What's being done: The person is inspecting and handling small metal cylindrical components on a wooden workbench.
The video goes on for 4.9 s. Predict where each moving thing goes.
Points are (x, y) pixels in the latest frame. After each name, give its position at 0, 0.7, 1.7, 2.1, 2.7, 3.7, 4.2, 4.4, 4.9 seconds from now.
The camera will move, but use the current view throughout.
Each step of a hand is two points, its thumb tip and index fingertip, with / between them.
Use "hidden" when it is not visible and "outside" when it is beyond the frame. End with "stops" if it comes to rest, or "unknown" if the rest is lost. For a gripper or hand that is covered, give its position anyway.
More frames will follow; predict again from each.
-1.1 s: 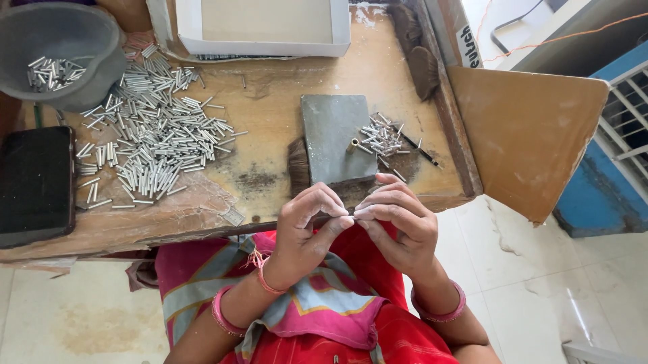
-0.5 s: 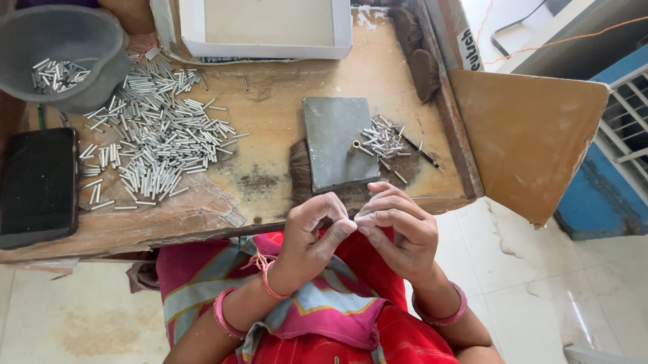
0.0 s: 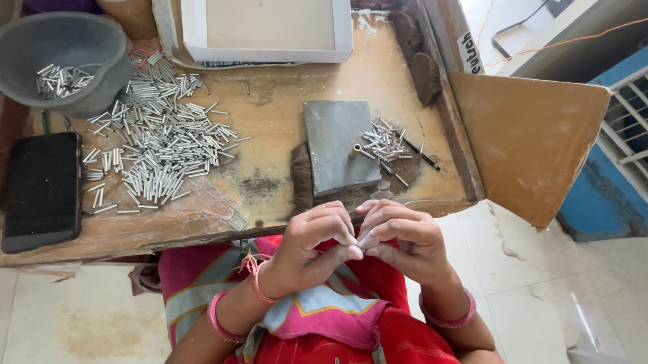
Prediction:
small silver metal pin: (359, 246) (346, 184) hidden hidden (320, 190) (327, 194) (330, 191) (340, 191) (346, 201)
small silver metal tube: (244, 139) (244, 139) (244, 139) (244, 139) (244, 139) (238, 140) (315, 188) (333, 193) (341, 203)
left hand: (362, 254)/(345, 247) (331, 182)/(329, 182) (269, 115)/(292, 119) (294, 171)/(294, 158) (316, 200)/(324, 178) (234, 146)/(241, 131) (305, 190)/(310, 181) (328, 200)/(330, 193) (332, 213)/(339, 204)
right hand: (368, 251)/(369, 243) (357, 185)/(357, 179) (304, 171)/(301, 159) (308, 169)/(308, 162) (330, 193)/(329, 193) (335, 199)/(333, 194) (335, 196)/(332, 195) (350, 190)/(341, 192) (355, 215)/(346, 205)

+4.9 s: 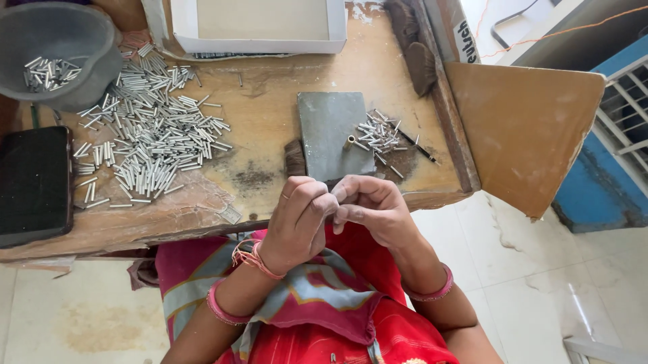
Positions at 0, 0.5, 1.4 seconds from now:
left hand: (326, 205)/(332, 197) (339, 209)/(330, 206) (339, 208)/(329, 205)
right hand: (349, 207)/(340, 197) (359, 206)/(358, 204) (355, 210)/(350, 199)

